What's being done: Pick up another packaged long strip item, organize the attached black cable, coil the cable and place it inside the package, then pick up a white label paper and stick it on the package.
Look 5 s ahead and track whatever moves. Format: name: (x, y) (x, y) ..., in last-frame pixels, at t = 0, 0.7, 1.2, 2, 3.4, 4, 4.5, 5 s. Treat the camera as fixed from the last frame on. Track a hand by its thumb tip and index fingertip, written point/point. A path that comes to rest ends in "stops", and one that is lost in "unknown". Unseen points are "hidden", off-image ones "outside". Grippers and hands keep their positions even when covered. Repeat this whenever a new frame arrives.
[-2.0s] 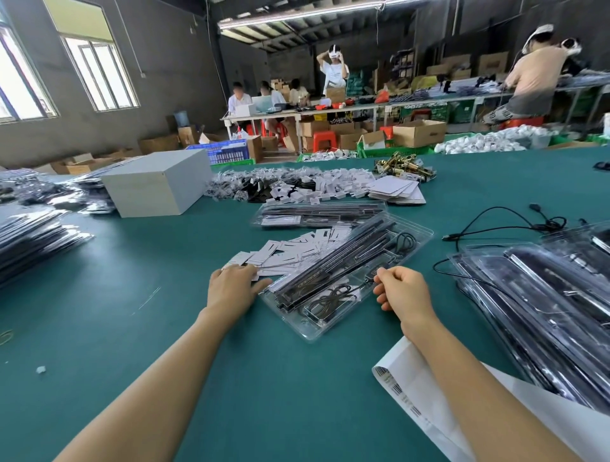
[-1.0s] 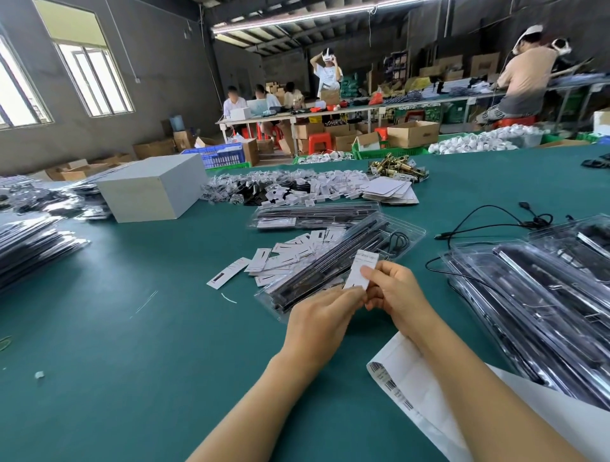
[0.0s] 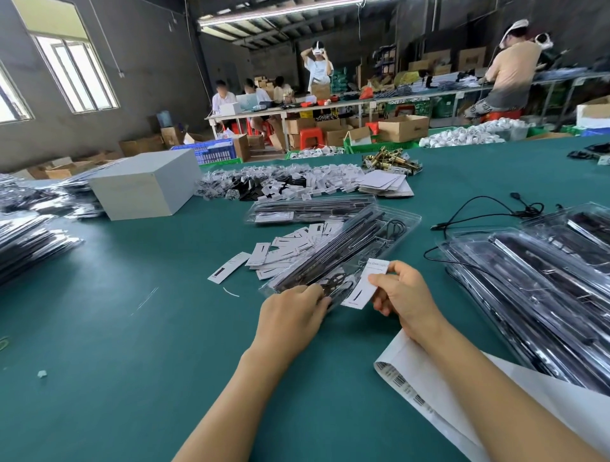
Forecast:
clear blister package with black strip light and cable: (341, 257) (344, 254) (344, 254) (344, 252) (332, 249) (332, 245) (357, 242) (356, 247)
white printed product card: (366, 284) (361, 279) (366, 275) (374, 274) (374, 273) (374, 272) (336, 309) (338, 316)
left hand: (327, 291)/(317, 296) (335, 300)/(325, 308) (334, 296)/(323, 304) (344, 296)/(322, 300) (358, 320)/(333, 308) (274, 299)/(271, 272) (310, 290)/(304, 291) (325, 294)/(305, 309)
right hand: (368, 278)/(372, 276) (366, 271)/(372, 282) (372, 271)/(375, 278) (381, 273)/(382, 276) (378, 271)/(374, 277) (379, 270)/(375, 276) (336, 291)/(328, 289) (336, 296)/(341, 301)

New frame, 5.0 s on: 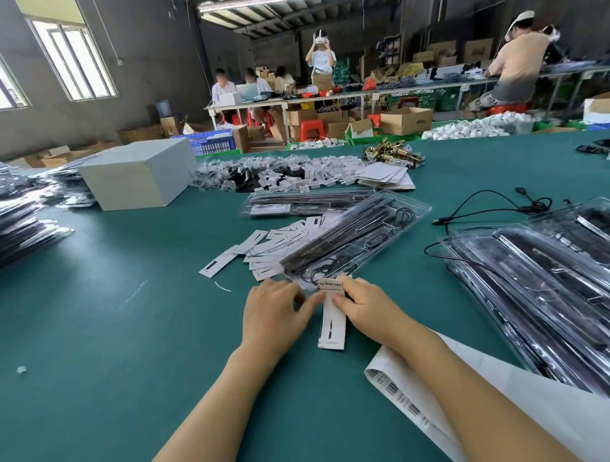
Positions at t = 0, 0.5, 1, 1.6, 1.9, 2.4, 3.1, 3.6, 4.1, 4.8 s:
white printed product card: (333, 313) (336, 308) (344, 305) (382, 273) (371, 273) (370, 280) (353, 273) stops
left hand: (320, 291)/(298, 305) (308, 291)/(315, 287) (332, 305)/(340, 273) (346, 308)/(350, 278) (351, 312)/(350, 288) (358, 318)/(351, 296) (358, 318)/(356, 280) (358, 321)/(359, 286) (355, 316)/(350, 280) (356, 320)/(361, 287)
right hand: (331, 292)/(336, 297) (334, 286)/(337, 294) (342, 286)/(329, 281) (391, 268)/(384, 268) (375, 269)/(371, 275) (377, 278)/(376, 283) (364, 271)/(365, 280) (362, 274)/(368, 288) (366, 267)/(373, 280) (367, 267)/(366, 273)

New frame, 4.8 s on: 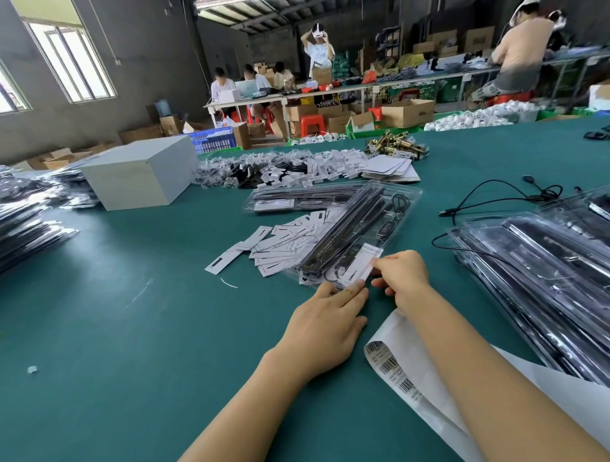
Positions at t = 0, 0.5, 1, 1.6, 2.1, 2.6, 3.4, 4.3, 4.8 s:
clear blister package with black strip light and cable: (354, 236) (350, 237) (350, 237) (349, 236) (349, 234) (340, 229) (338, 230) (339, 230) (301, 182)
white printed product card: (360, 266) (361, 266) (363, 264) (361, 262) (355, 258) (352, 250) (353, 250) (368, 241) (347, 218)
left hand: (366, 314)/(369, 281) (351, 304)/(349, 309) (363, 312)/(351, 295) (311, 285)/(317, 287) (333, 279)/(330, 270) (331, 283)/(335, 268) (328, 285)/(341, 271) (303, 258)/(296, 264) (325, 267)/(317, 249)
right hand: (374, 260)/(374, 266) (376, 256)/(375, 275) (362, 251)/(362, 272) (360, 254)/(364, 273) (358, 269)/(358, 271) (361, 262)/(360, 263) (343, 274)/(358, 280) (367, 269)/(370, 262) (349, 262)/(347, 258)

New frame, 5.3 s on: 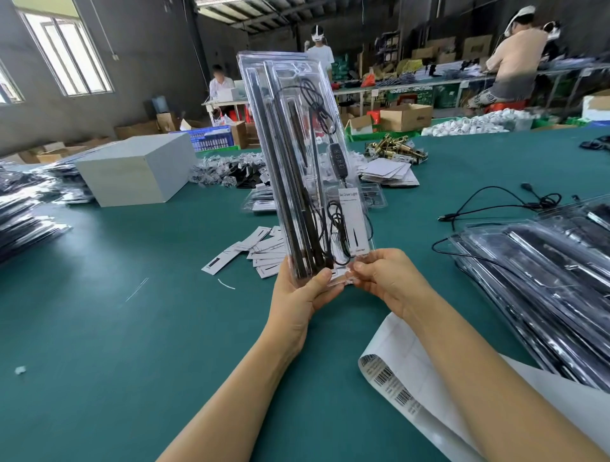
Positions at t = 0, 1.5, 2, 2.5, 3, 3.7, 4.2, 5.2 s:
clear blister package with black strip light and cable: (307, 170) (302, 232) (309, 227) (313, 236) (309, 230) (314, 233) (318, 214) (323, 268)
white printed product card: (354, 221) (360, 234) (372, 249) (372, 261) (371, 259) (372, 253) (381, 241) (395, 268)
left hand: (331, 271)/(318, 250) (321, 266)/(299, 242) (331, 269)/(311, 244) (332, 272)/(314, 247) (330, 270)/(312, 247) (332, 274)/(316, 246) (335, 265)/(324, 247) (297, 270)/(302, 282)
right hand: (354, 268)/(350, 264) (365, 232)/(368, 220) (369, 244)/(373, 237) (363, 260)/(370, 252) (369, 255)/(377, 250) (368, 245)/(369, 238) (371, 230)/(371, 234) (377, 292)/(374, 266)

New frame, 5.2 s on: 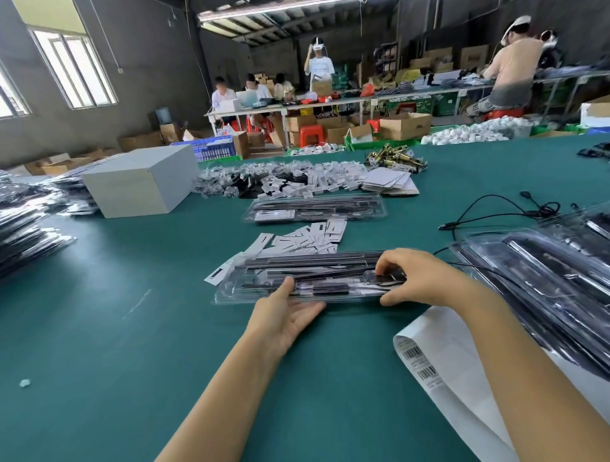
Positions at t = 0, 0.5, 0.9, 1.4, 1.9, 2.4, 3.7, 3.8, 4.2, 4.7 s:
clear blister package with black strip light and cable: (324, 278) (260, 300) stops
white printed product card: (395, 280) (402, 294) stops
long white sheet of barcode labels: (467, 367) (467, 367) (456, 370) (408, 306) (339, 268) (343, 276) (351, 352) stops
left hand: (299, 280)/(304, 292) (408, 308)/(397, 296) (390, 321)/(393, 309) (324, 280)/(325, 272) (296, 268)/(287, 253) (299, 281)/(306, 268) (330, 274)/(338, 268) (333, 274)/(341, 269) (336, 270)/(345, 263) (338, 272)/(349, 267)
right hand: (379, 302)/(375, 276) (384, 234)/(385, 244) (371, 196)/(366, 202) (495, 95)/(490, 114) (371, 248)/(391, 242) (372, 262)/(357, 254) (332, 263)/(329, 254) (329, 265)/(328, 256) (325, 262)/(328, 260) (327, 262)/(331, 264)

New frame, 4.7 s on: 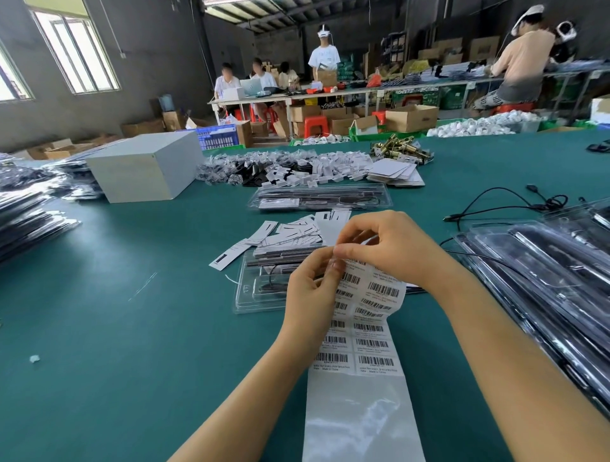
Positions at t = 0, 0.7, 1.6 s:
long white sheet of barcode labels: (357, 335) (364, 309) (460, 368)
small white barcode sticker: (340, 250) (395, 185) (439, 153)
left hand: (343, 258)/(355, 253) (332, 260)/(339, 252) (442, 348)/(427, 349)
right hand: (333, 248)/(337, 250) (403, 186)/(402, 182) (442, 150)/(457, 146)

